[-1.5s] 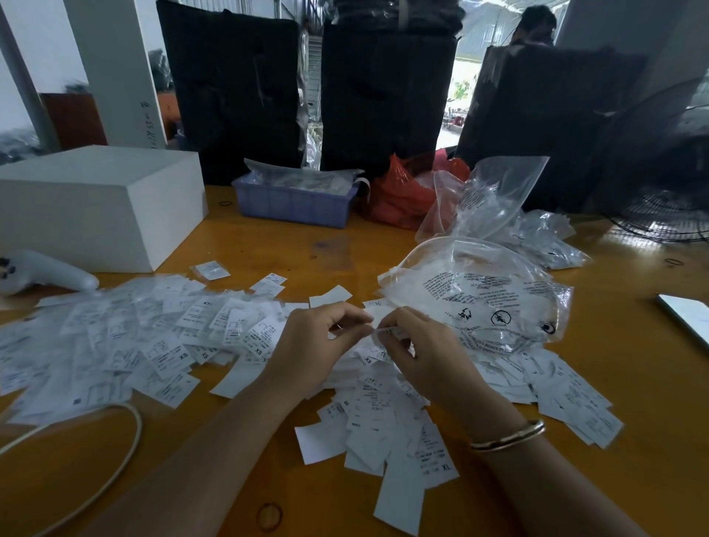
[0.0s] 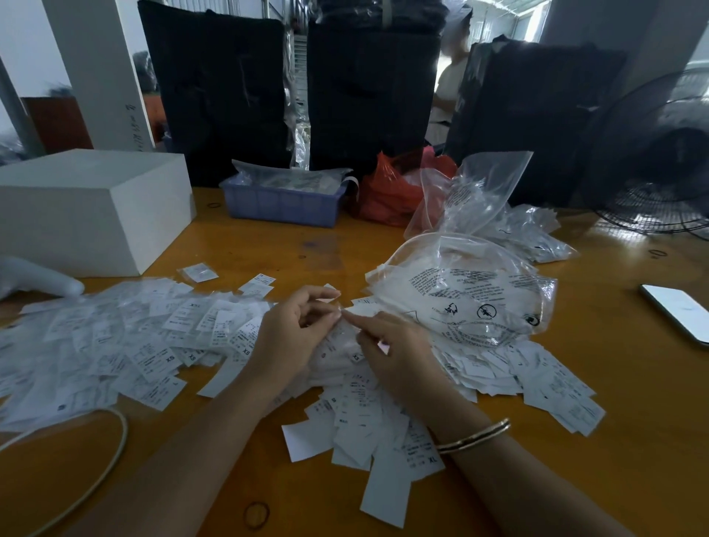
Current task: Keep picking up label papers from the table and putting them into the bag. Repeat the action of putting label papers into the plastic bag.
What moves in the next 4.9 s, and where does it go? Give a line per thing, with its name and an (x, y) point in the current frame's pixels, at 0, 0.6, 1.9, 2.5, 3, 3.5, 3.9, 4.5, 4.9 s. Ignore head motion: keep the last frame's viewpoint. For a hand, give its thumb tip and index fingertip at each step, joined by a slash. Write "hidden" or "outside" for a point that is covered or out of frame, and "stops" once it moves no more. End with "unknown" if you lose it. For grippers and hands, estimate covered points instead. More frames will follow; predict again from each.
small clear bag with white label: (337, 330) (284, 313) hidden hidden hidden hidden hidden hidden hidden
small clear plastic bag: hidden hidden (434, 253) (345, 305) (327, 301) (328, 300) (331, 306) (344, 312) (344, 313)
white printed label: hidden hidden hidden hidden (382, 347) (385, 295) (377, 318) (372, 322) (370, 320)
left hand: (339, 312)/(340, 292) (289, 309)/(291, 291) (328, 309)/(334, 301) (331, 303)/(330, 305) (317, 298)/(319, 279) (329, 304)/(323, 280) (338, 316)/(340, 293) (346, 323)/(351, 299) (347, 326)/(354, 302)
right hand: (360, 329)/(342, 305) (452, 291)/(456, 294) (430, 245)/(440, 250) (359, 308)/(359, 308) (365, 331)/(368, 337) (396, 312)/(395, 295) (398, 314)/(384, 307) (377, 314)/(371, 308) (378, 312)/(371, 306)

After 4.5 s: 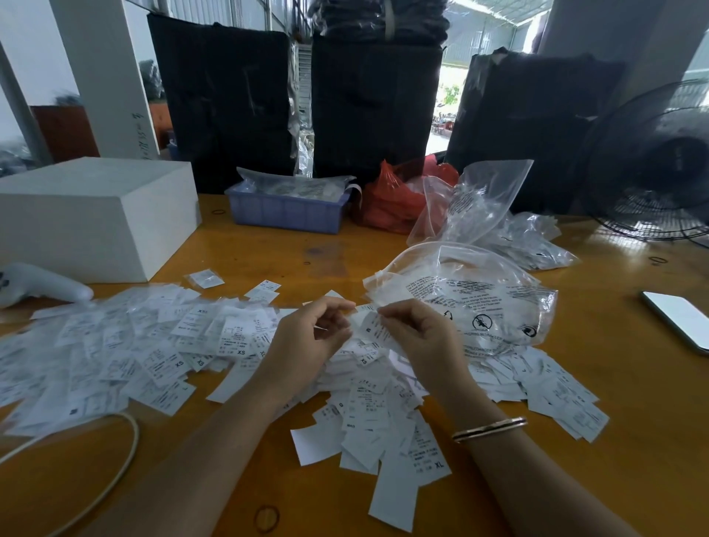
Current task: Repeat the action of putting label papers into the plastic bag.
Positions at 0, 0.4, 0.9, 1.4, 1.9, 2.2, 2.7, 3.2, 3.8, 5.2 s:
white printed label: (378, 328) (376, 326) (380, 318) (373, 328) (374, 322) (392, 310) (387, 308) (378, 322) (377, 320) (379, 315)
left hand: (352, 329)/(358, 305) (353, 332)/(360, 308) (354, 328)/(360, 307) (354, 326)/(360, 306) (356, 327)/(362, 306) (355, 328)/(359, 305) (352, 323)/(360, 305) (353, 322)/(357, 302) (352, 322)/(356, 301) (355, 314)/(362, 312)
right hand: (382, 320)/(378, 315) (383, 318)/(378, 312) (391, 311)/(384, 301) (379, 320)/(375, 307) (381, 315)/(377, 303) (399, 303)/(397, 289) (395, 304)/(393, 292) (386, 316)/(381, 300) (386, 313)/(380, 300) (387, 307)/(390, 281)

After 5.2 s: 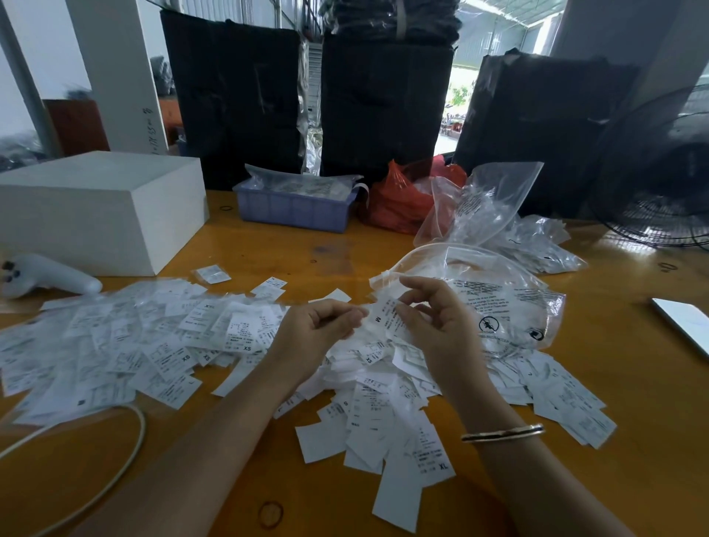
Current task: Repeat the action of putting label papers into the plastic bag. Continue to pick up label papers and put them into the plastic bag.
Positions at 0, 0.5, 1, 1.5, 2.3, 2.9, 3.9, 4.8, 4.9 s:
small clear plastic bag: (359, 321) (361, 337) (361, 333) (297, 322) hidden hidden hidden hidden hidden
white printed label: (385, 314) (366, 343) (362, 334) (298, 322) hidden hidden hidden hidden hidden
small clear plastic bag: hidden hidden hidden (453, 261) (399, 271) (348, 309) (335, 301) stops
left hand: (362, 313)/(369, 312) (368, 328)/(374, 318) (366, 331)/(367, 321) (293, 293)/(299, 285) (353, 303)/(358, 298) (339, 309)/(341, 308) (343, 313)/(342, 297) (337, 308)/(337, 291) (336, 308)/(337, 290)
right hand: (394, 306)/(398, 281) (370, 334)/(369, 292) (365, 342)/(368, 303) (462, 268)/(451, 273) (418, 262)/(399, 266) (373, 353)/(363, 343) (379, 323)/(377, 327) (377, 332)/(369, 319) (370, 352)/(368, 330)

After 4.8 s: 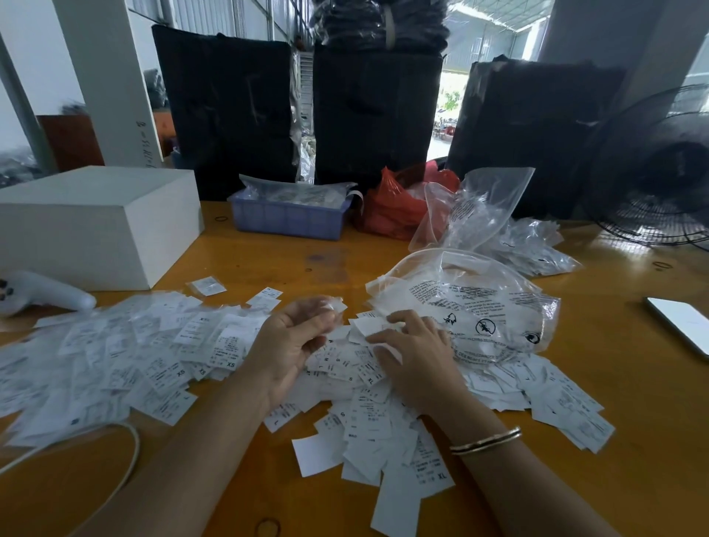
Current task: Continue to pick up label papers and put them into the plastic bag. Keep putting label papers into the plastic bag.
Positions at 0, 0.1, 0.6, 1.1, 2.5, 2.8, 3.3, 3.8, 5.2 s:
small clear plastic bag: (326, 310) (325, 309) (321, 303) (323, 311) (341, 327) (346, 338) (335, 352) (298, 341) hidden
white printed label: hidden hidden (381, 369) (376, 324) (371, 332) (351, 339) (335, 356) (301, 344) hidden
left hand: (332, 319)/(332, 301) (331, 318)/(332, 300) (323, 310)/(332, 297) (332, 309)/(349, 305) (361, 334)/(363, 315) (359, 333)/(355, 308) (346, 327)/(342, 308) (300, 326)/(307, 307) (340, 308)/(345, 306)
right hand: (373, 341)/(365, 328) (366, 361)/(365, 339) (368, 372)/(366, 356) (371, 314)/(367, 318) (367, 331)/(366, 304) (372, 332)/(372, 331) (355, 345)/(338, 317) (449, 293)/(451, 290) (395, 291)/(390, 270)

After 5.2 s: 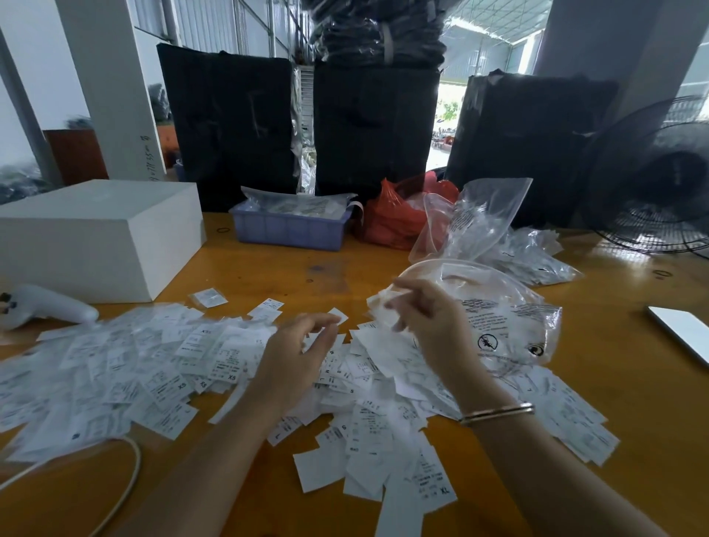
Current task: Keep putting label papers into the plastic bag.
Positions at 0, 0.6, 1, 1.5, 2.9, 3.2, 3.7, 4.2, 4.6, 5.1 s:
small clear plastic bag: (387, 302) (338, 330) (327, 326) (337, 334) (347, 367) (343, 344) (345, 336) (349, 334) (349, 332) (345, 337)
white printed label: hidden hidden (386, 342) (391, 325) (375, 373) (402, 325) (398, 325) (392, 327) (391, 328) (376, 338)
left hand: (341, 320)/(345, 318) (319, 333)/(325, 319) (324, 331)/(325, 305) (353, 340)/(351, 325) (364, 362)/(370, 365) (342, 343)/(338, 331) (343, 339)/(354, 326) (349, 342)/(351, 321) stops
right hand: (395, 302)/(390, 282) (377, 352)/(383, 350) (399, 336)/(392, 344) (391, 328)/(389, 332) (374, 354)/(383, 378) (401, 323)/(395, 328) (396, 328)/(393, 329) (391, 330)/(389, 329) (389, 331)/(388, 328) (377, 339)/(376, 337)

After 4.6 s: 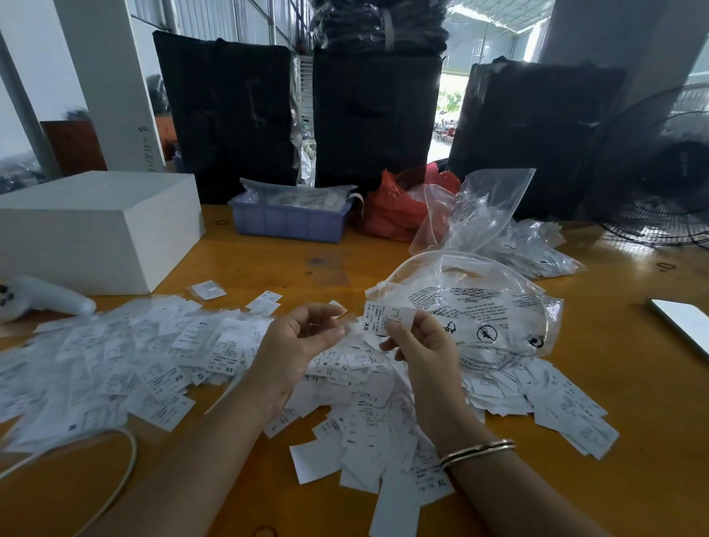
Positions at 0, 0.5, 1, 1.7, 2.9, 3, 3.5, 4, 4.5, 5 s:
white printed label: (389, 320) (374, 330) (395, 317) (390, 312) (374, 337) (374, 337) (397, 309) (385, 324) (383, 327) (381, 337)
left hand: (345, 332)/(346, 312) (347, 334)/(351, 314) (338, 323)/(344, 313) (342, 320)/(357, 309) (348, 329)/(351, 306) (349, 330)/(354, 311) (351, 326)/(360, 319) (352, 325)/(361, 322) (348, 324)/(358, 320) (353, 332)/(354, 326)
right hand: (387, 323)/(386, 320) (375, 331)/(374, 329) (393, 318)/(400, 294) (386, 317)/(392, 299) (372, 337)/(369, 321) (372, 336)/(370, 319) (398, 315)/(399, 296) (391, 320)/(388, 313) (388, 325)/(382, 315) (377, 329)/(382, 328)

